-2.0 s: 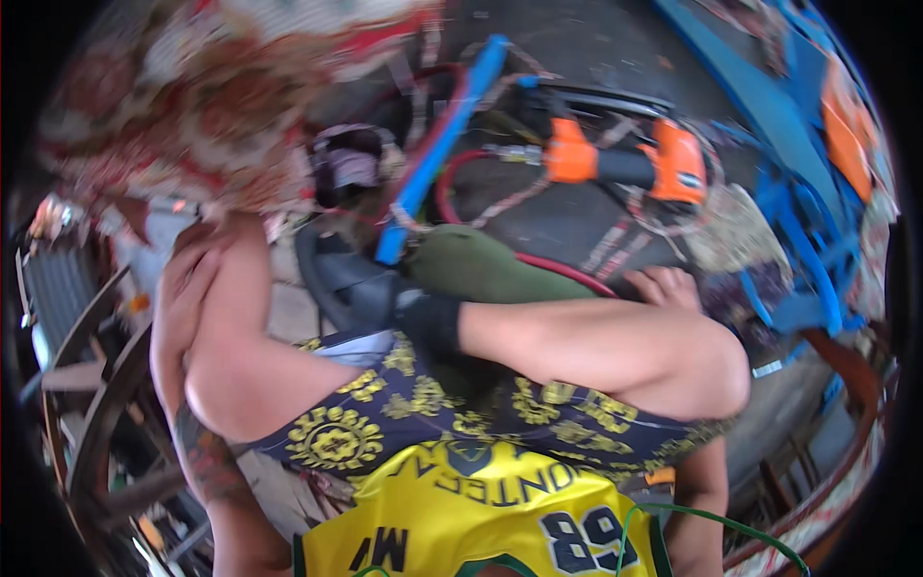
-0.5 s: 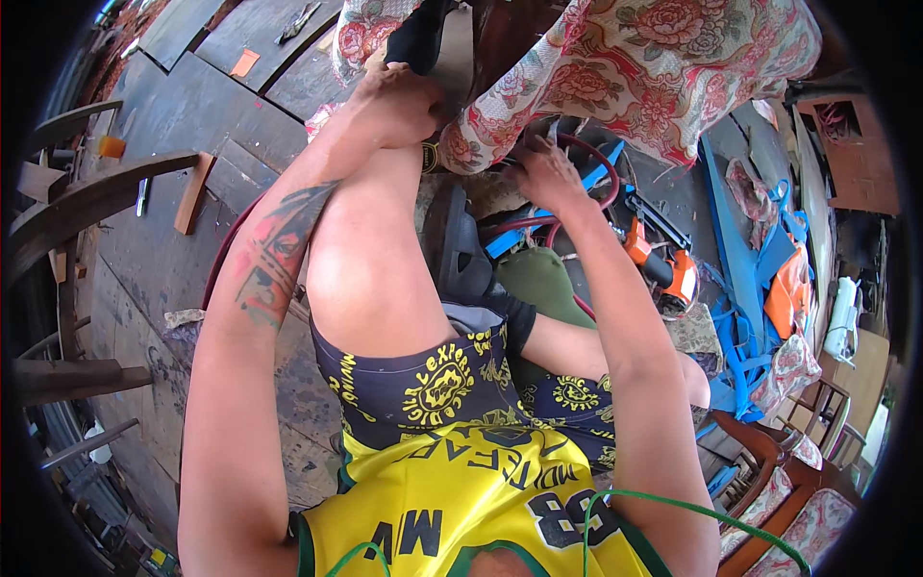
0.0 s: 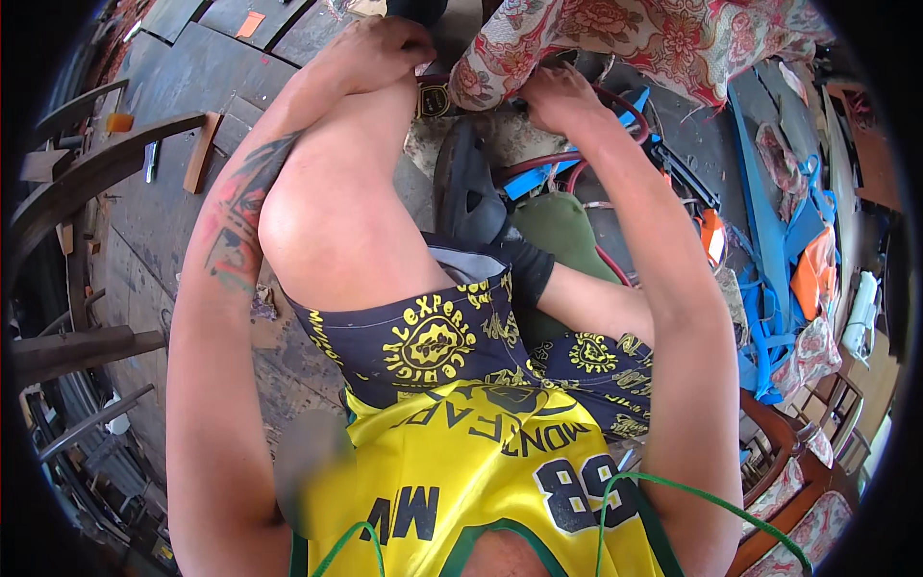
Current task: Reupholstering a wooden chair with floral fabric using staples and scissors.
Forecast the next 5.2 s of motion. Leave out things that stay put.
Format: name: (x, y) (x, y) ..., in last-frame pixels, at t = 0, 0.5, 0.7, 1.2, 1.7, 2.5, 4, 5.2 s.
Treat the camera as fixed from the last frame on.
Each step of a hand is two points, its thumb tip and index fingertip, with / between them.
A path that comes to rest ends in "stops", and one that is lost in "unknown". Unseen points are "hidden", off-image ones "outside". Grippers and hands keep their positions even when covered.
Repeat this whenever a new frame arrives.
large grey-handled scissors: hidden (545, 113) (557, 109) (653, 177) (618, 278) (577, 208) (572, 158) (571, 115)
large floral upholstery fabric: (620, 40) (620, 40) outside outside outside outside outside outside
left hand: (424, 56)/(424, 49) (482, 27)/(484, 19) (572, 13)/(542, 11) (571, 48)/outside (512, 86)/(515, 73) (542, 128)/(533, 111) (535, 113)/(533, 87) (535, 69)/(526, 40)
right hand: (538, 105)/(525, 91) (574, 134)/(570, 119) (591, 136)/(586, 121) (682, 223)/(681, 190) (635, 328)/(603, 287) (557, 268)/(567, 240) (535, 207)/(549, 180) (539, 165)/(548, 142)

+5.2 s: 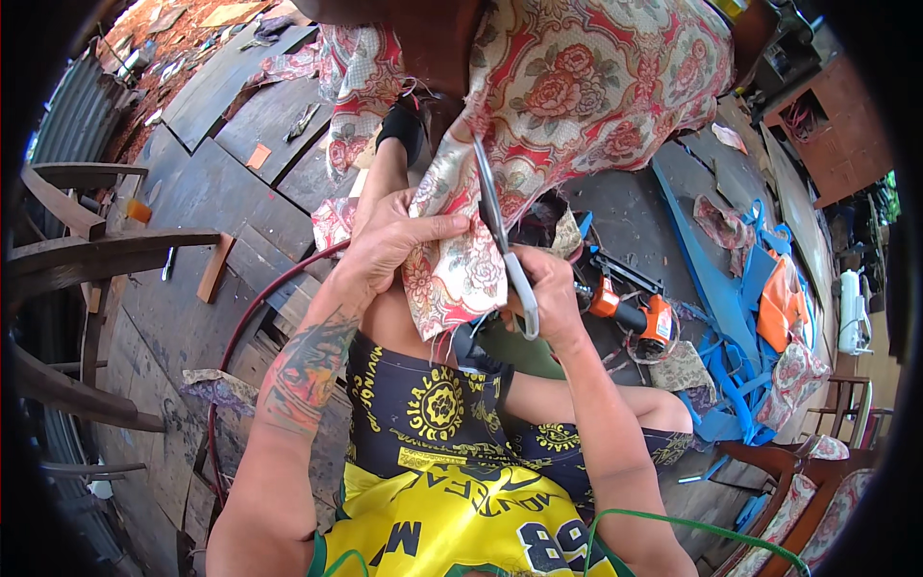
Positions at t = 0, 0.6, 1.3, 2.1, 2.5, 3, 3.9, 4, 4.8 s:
large grey-handled scissors: (503, 245) (510, 235) (522, 219) (511, 198) (511, 183) (665, 301) (649, 278) stops
large floral upholstery fabric: (570, 98) (573, 84) (579, 78) (579, 78) (576, 69) (592, 72) (582, 39) (579, 22) (578, 17)
floral fabric offcut: (454, 260) (464, 236) (475, 241) (470, 243) (465, 246) (351, 232) (304, 262) stops
left hand: (467, 218)/(464, 192) (438, 142)/(425, 143) (456, 132)/(455, 128) (457, 149)/(447, 142) (454, 164)/(439, 152) (345, 172)/(329, 152) (487, 97)/(501, 106) (484, 98)/(493, 109) (514, 134)/(505, 127)
right hand: (481, 289)/(490, 269) (492, 283)/(497, 248) (507, 270)/(511, 223) (491, 252)/(504, 218) (489, 240)/(511, 215) (647, 322)/(672, 305) (548, 100)/(543, 86) (511, 91)/(495, 73) (518, 107)/(491, 81)

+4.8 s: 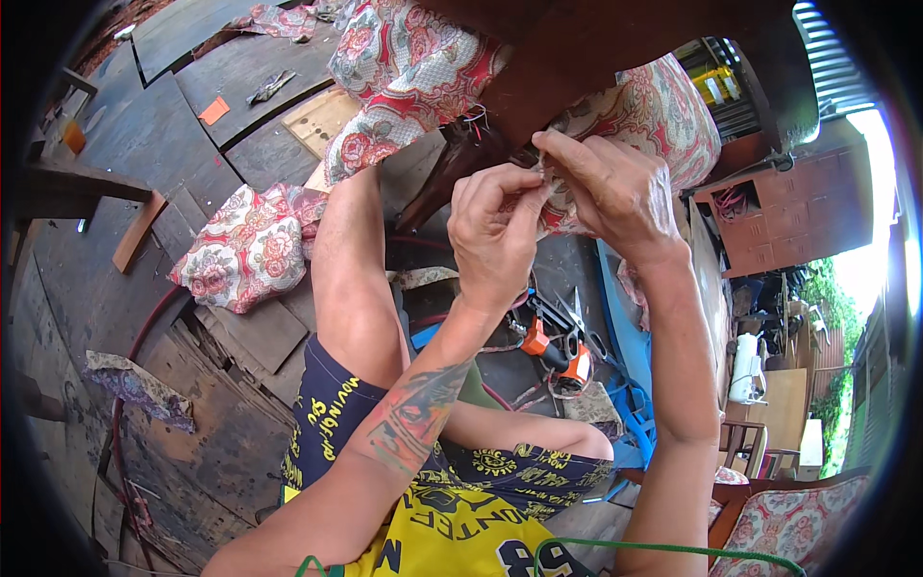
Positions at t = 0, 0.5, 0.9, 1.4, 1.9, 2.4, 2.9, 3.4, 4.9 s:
large grey-handled scissors: (581, 327) (581, 327) (581, 327) (581, 327) (581, 327) (581, 327) (587, 317) (605, 336) (559, 269)
large floral upholstery fabric: (649, 123) (647, 119) (642, 123) (647, 131) (596, 197) (615, 201) (636, 154) (631, 151) (628, 148)
left hand: (538, 190)/(534, 181) (537, 190)/(531, 189) (552, 191)/(546, 175) (539, 172)/(536, 163) (527, 149)/(508, 138) (517, 156)/(517, 155) (520, 155)/(525, 156) (524, 158)/(528, 160) (539, 168)/(541, 173)
right hand: (560, 171)/(554, 141) (576, 165)/(568, 152) (587, 174)/(573, 158) (595, 188)/(575, 167) (581, 335)/(581, 333) (566, 340)/(584, 332) (581, 342)/(589, 318) (544, 386)/(562, 325) (514, 304)/(535, 285)

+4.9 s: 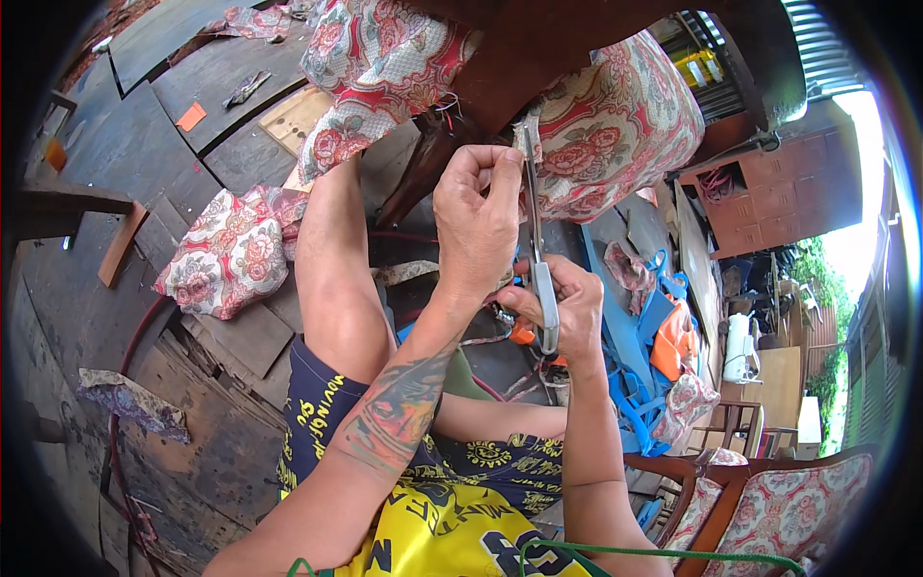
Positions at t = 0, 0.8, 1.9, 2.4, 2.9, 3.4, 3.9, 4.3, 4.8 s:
large grey-handled scissors: (538, 257) (550, 237) (602, 296) (594, 336) stops
large floral upholstery fabric: (606, 130) (613, 128) (596, 135) (608, 134) (621, 101) (636, 93) (634, 94) (628, 94) (635, 98)
tiny fabric snippet: hidden (530, 143) (335, 176) stops
left hand: (514, 155)/(516, 160) (527, 161)/(525, 169) (462, 152)/(446, 147) (517, 164)/(478, 151) (499, 159)/(486, 141) (514, 163)/(503, 145) (511, 156)/(503, 155) stops
right hand: (496, 295)/(517, 274) (523, 284)/(542, 270) (572, 306)/(594, 295) (587, 337)/(599, 340) (562, 169)/(549, 140) (550, 151)/(531, 130) (543, 143)/(547, 138) (537, 151)/(536, 139) (540, 154)/(534, 140)

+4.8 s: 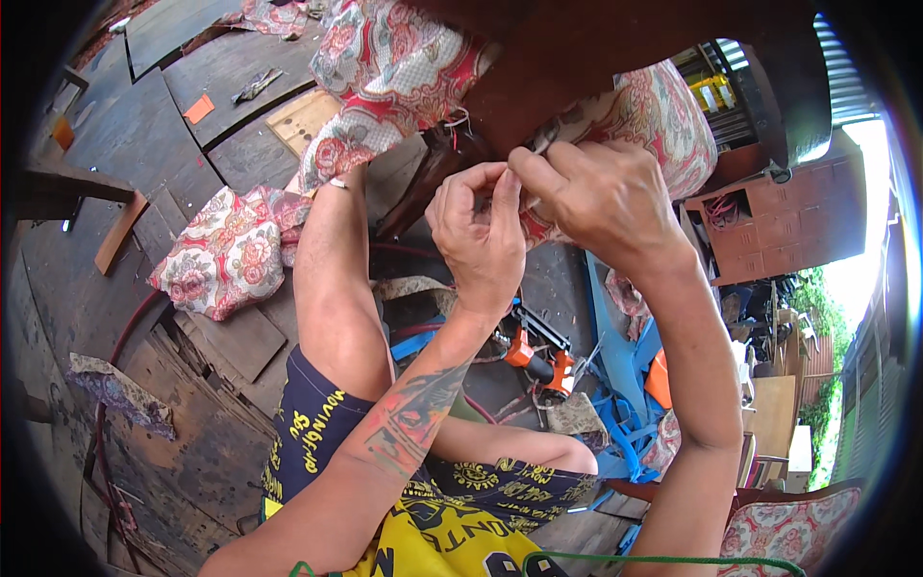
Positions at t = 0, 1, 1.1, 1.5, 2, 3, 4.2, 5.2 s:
large floral upholstery fabric: (649, 123) (646, 128) (569, 182) (558, 221) (522, 194) (606, 167) (624, 152) (622, 153)
long screwdriver with amber handle: hidden hidden hidden hidden hidden hidden (541, 339) (511, 247)
left hand: (511, 177)/(501, 176) (506, 170)/(500, 172) (497, 160)/(492, 160) (488, 149)/(482, 143) (465, 133)/(453, 125) (483, 157)/(476, 155) (494, 163)/(489, 161) (492, 167)/(488, 158)
right hand: (547, 177)/(542, 162) (575, 153)/(579, 132) (599, 164)/(607, 142) (564, 341)/(560, 339) (567, 364)/(571, 372) (496, 319)/(502, 313) (556, 342)/(570, 332) (499, 340)/(514, 288)

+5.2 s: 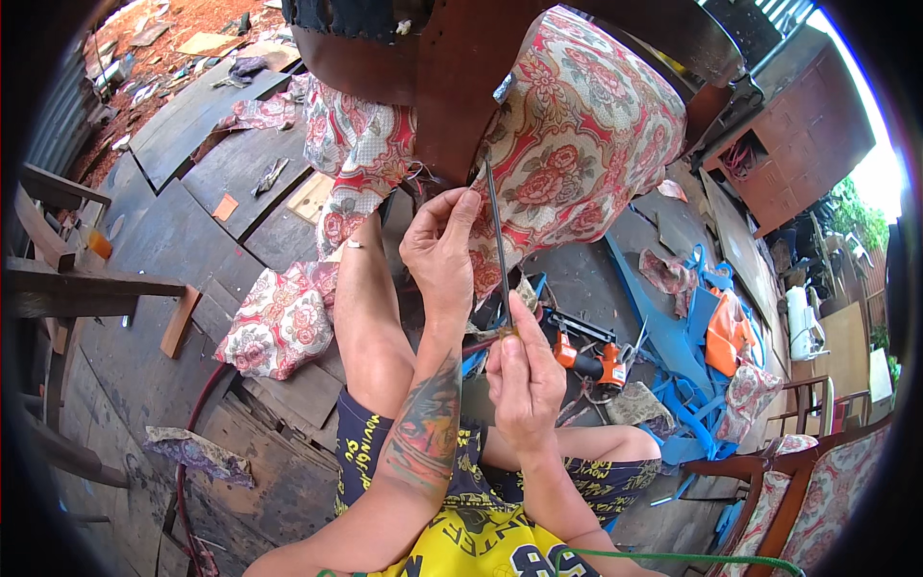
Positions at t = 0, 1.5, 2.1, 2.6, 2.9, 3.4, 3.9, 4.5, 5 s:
long screwdriver with amber handle: (500, 260) (494, 247) (493, 245) (486, 226) (483, 226) (482, 230) (475, 240) (541, 344) (486, 228)
right hand: (510, 342)/(514, 294) (491, 328)/(504, 277) (495, 321)/(504, 275) (476, 302)/(495, 254) (470, 300)/(486, 248) (475, 304)/(485, 250) (472, 317)/(480, 262) (540, 356)/(559, 311) (475, 321)/(497, 258)

